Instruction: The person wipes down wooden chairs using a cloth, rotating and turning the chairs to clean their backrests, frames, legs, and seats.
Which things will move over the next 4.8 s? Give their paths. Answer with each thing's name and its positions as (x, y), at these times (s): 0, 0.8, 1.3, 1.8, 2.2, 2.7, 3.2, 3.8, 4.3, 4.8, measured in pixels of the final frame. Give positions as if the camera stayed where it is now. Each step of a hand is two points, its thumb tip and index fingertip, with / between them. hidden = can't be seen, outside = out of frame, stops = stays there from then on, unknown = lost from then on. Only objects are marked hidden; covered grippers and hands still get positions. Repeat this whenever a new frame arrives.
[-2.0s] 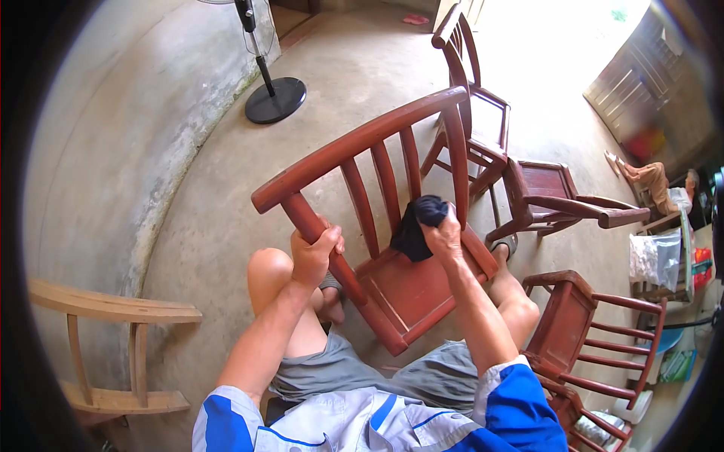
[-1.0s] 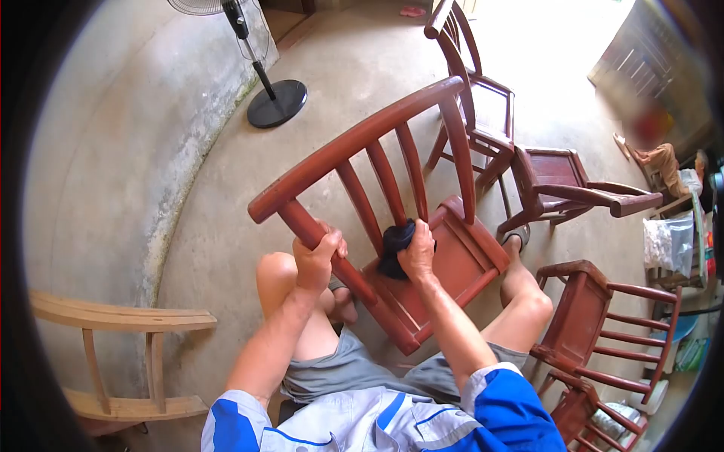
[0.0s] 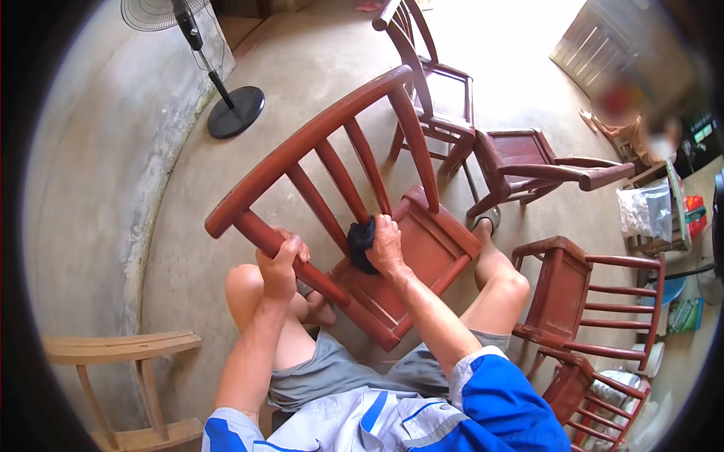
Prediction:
red-brown wooden chair: (373, 226) (354, 241) (356, 239) (353, 245) (359, 245) (358, 244) (368, 240) (369, 242) (359, 247) (360, 252)
dark navy cloth: (362, 243) (309, 214) (337, 257) (303, 206) (343, 267) (337, 252) (298, 284) (340, 311) (274, 235) (276, 237)
left hand: (295, 235)/(289, 236) (298, 239)/(294, 243) (295, 235)/(292, 242) (288, 231)/(294, 243) (284, 232)/(290, 238) (293, 233)/(293, 238) (336, 295)/(340, 288) (267, 257)/(267, 236) (184, 214)/(222, 197) (242, 188)/(251, 184)
right hand: (371, 240)/(373, 215) (301, 208)/(326, 181) (333, 243)/(347, 228) (297, 200)/(324, 179) (351, 264)/(352, 241) (321, 243)/(340, 213) (286, 272)/(301, 248) (334, 305)/(339, 279) (247, 218)/(245, 208) (256, 207)/(256, 196)

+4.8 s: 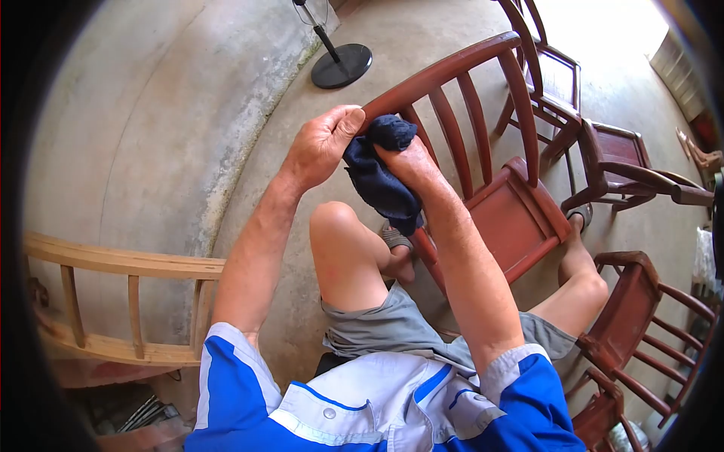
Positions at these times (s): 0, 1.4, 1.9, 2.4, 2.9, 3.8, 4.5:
dark navy cloth: (381, 172) (466, 287) (486, 210) (472, 228) (455, 249) (480, 294) (475, 292)
left hand: (360, 111)/(366, 115) (363, 114)/(363, 113) (361, 113)/(363, 110) (363, 116)/(362, 113) (383, 120)/(362, 124) (402, 120)/(381, 109) (403, 119)/(381, 109)
right hand: (366, 138)/(366, 131) (475, 274)/(467, 260) (471, 214)/(487, 195) (483, 219)/(484, 209) (458, 245)/(453, 227) (471, 287)/(470, 284) (468, 291)/(466, 279)

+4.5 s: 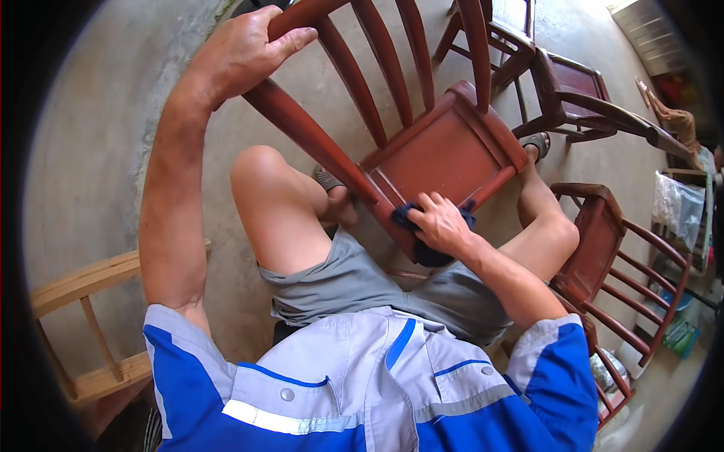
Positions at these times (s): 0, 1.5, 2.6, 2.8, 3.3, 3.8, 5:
red-brown wooden chair: (407, 130) (415, 130) (418, 130) (417, 129) (418, 129) (423, 117) (420, 116)
dark navy cloth: (428, 232) (417, 230) (459, 226) (506, 182) (439, 235) (466, 115) (492, 172)
right hand: (420, 231)/(415, 218) (400, 232)/(393, 225) (457, 214)/(456, 210) (501, 169)/(500, 166) (439, 223)/(438, 215) (446, 120)/(452, 94) (504, 175)/(503, 149)

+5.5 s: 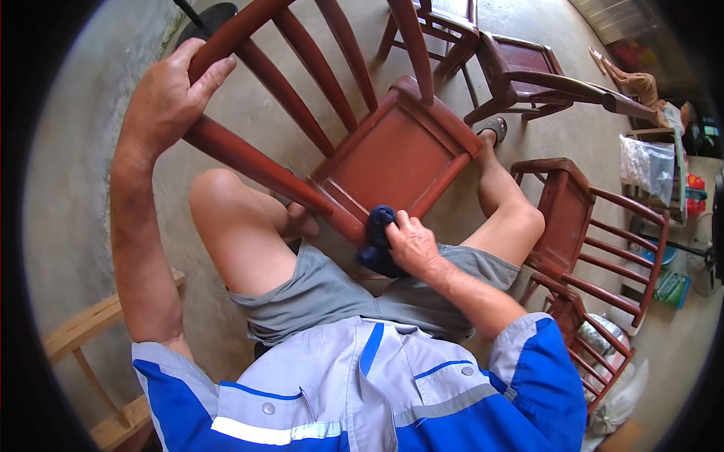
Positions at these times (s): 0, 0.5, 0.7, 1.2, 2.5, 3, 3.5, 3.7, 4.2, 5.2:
red-brown wooden chair: (354, 133) (367, 140) (369, 147) (365, 133) (341, 121) (314, 116) stops
dark navy cloth: (380, 242) (420, 191) (378, 242) (424, 187) (456, 144) (405, 149) (412, 120) (402, 122) (389, 155) (443, 81)
left hand: (231, 62)/(213, 52) (230, 60)/(213, 39) (232, 79)/(239, 28) (292, 200)/(296, 177) (259, 180)/(260, 174) (228, 163)/(232, 161) (225, 164)/(230, 158) (227, 167)/(231, 163) stops
right hand: (393, 238)/(393, 229) (433, 182)/(438, 174) (388, 237)/(390, 225) (436, 180)/(456, 170) (475, 142)/(488, 141) (410, 162)/(419, 139) (418, 124)/(431, 109) (405, 135)/(420, 116) (386, 163)/(410, 141) (443, 74)/(448, 75)

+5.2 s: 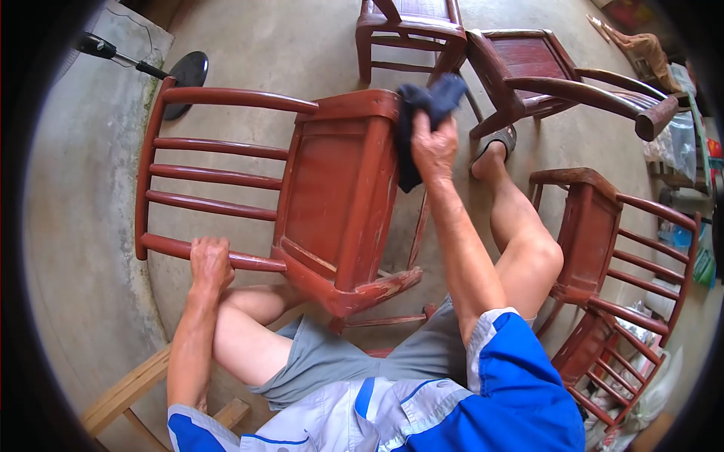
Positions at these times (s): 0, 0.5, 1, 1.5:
red-brown wooden chair: (285, 184) (285, 189) (288, 194) (289, 199)
dark navy cloth: (423, 119) (375, 147) (412, 244) (339, 291)
left hand: (221, 258)/(224, 253) (226, 266)/(230, 261) (231, 274)/(235, 268) (235, 277)/(238, 272)
right hand: (420, 111)/(429, 108) (376, 158)/(388, 148) (410, 255)/(418, 240) (348, 316)/(352, 300)

